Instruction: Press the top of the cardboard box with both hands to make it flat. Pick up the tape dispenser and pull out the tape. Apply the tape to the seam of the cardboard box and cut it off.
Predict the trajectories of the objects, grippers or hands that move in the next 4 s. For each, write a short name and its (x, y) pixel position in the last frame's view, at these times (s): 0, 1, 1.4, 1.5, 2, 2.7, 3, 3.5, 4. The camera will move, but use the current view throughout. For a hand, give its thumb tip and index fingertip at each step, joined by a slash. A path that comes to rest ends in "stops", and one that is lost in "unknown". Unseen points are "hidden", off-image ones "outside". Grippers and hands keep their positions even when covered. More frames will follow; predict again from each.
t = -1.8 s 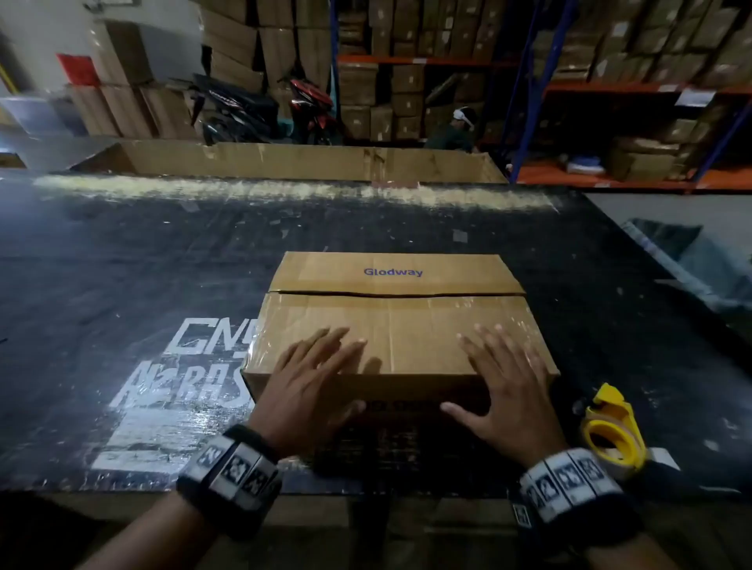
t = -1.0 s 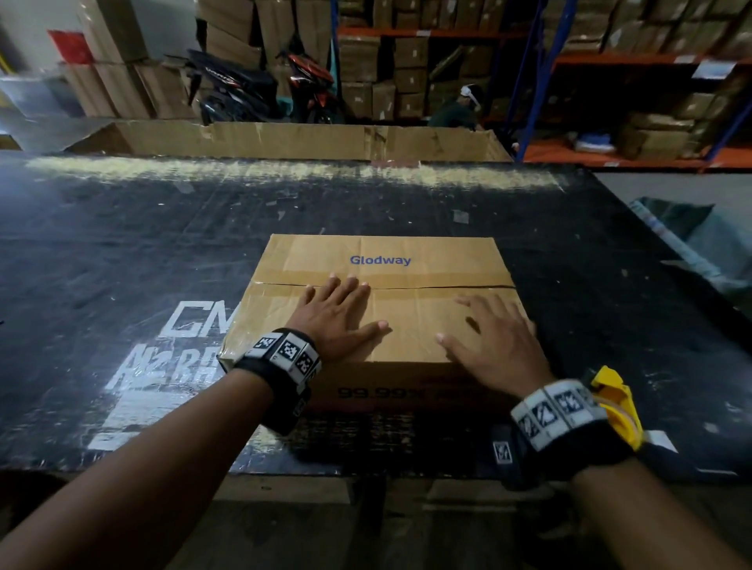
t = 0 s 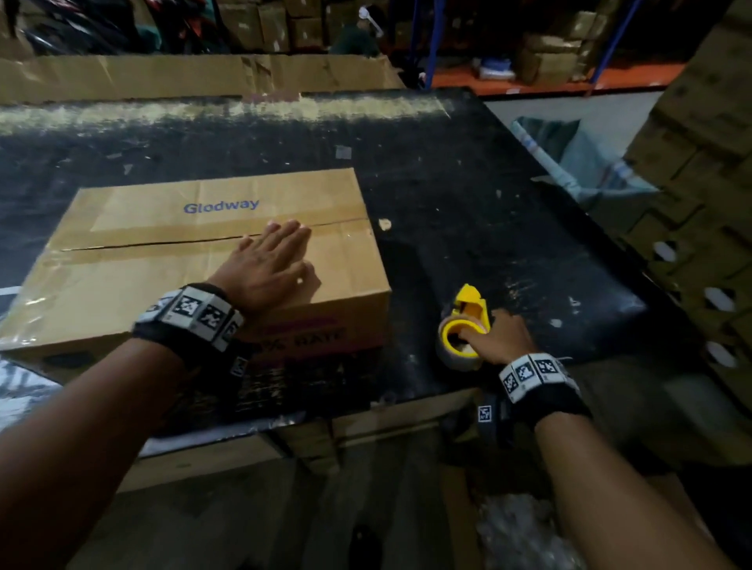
yellow tape dispenser: (464, 329) (316, 169) (246, 158) (148, 141) (5, 190) outside (29, 196) (40, 204) (53, 206)
left hand: (305, 263)/(306, 228) (240, 261)/(230, 210) (50, 273)/(74, 243) (38, 262)/(74, 242) outside outside outside (61, 281)/(64, 280) (55, 263)/(58, 225)
right hand: (456, 332)/(485, 328) (330, 201)/(331, 153) (279, 186)/(262, 136) (204, 175)/(183, 124) (84, 224)/(66, 174) (19, 220)/(11, 163) (62, 211)/(57, 179) (64, 218)/(61, 191) (85, 225)/(65, 187)

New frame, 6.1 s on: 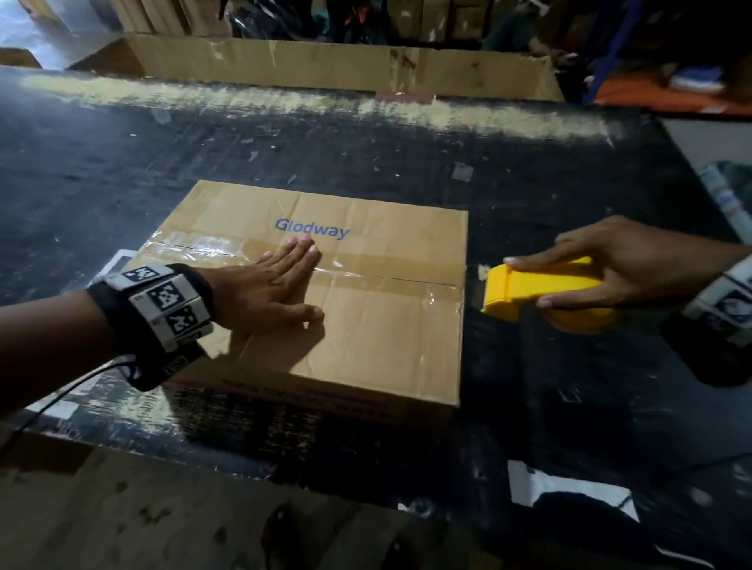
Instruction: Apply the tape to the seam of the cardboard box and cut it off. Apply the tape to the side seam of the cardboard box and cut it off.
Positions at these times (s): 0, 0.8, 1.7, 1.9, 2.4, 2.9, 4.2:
yellow tape dispenser: (550, 293) (617, 310) (474, 322) (441, 277) (435, 259) (428, 265) (382, 552)
left hand: (321, 314)/(317, 253) (501, 305)/(494, 299) (449, 140)/(465, 124) (457, 162)/(469, 159) (453, 197)/(466, 192) (454, 201)/(471, 189) (445, 244)/(478, 215)
right hand: (541, 300)/(505, 270) (610, 307)/(611, 252) (431, 334)/(531, 265) (403, 286)/(488, 234) (407, 258)/(470, 226) (400, 267)/(462, 234) (369, 536)/(417, 502)

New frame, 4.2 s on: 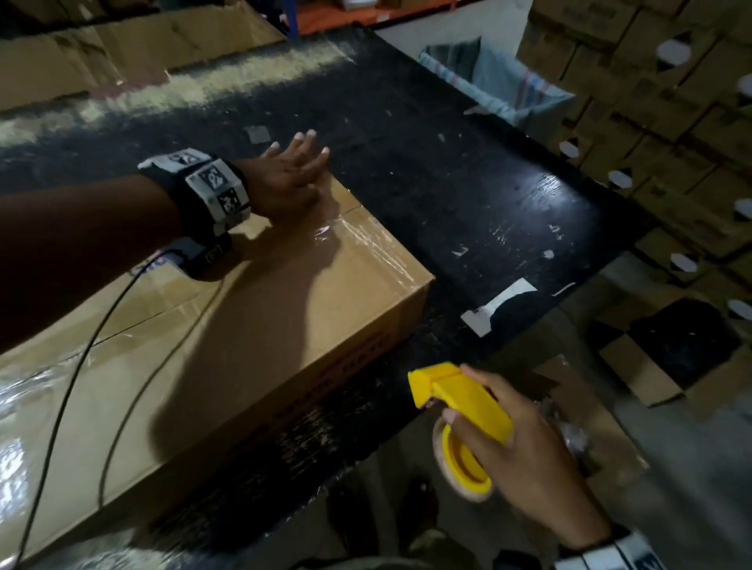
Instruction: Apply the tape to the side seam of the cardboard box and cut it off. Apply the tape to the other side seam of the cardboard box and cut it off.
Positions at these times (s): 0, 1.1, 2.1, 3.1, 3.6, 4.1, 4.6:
yellow tape dispenser: (461, 421) (542, 532) outside outside outside outside (312, 526)
left hand: (321, 189)/(326, 152) (449, 410)/(467, 373) outside outside outside/(35, 312) outside/(39, 407) (72, 553)/(102, 438)
right hand: (446, 420)/(452, 374) outside/(567, 450) outside outside outside outside (296, 541)/(322, 462)

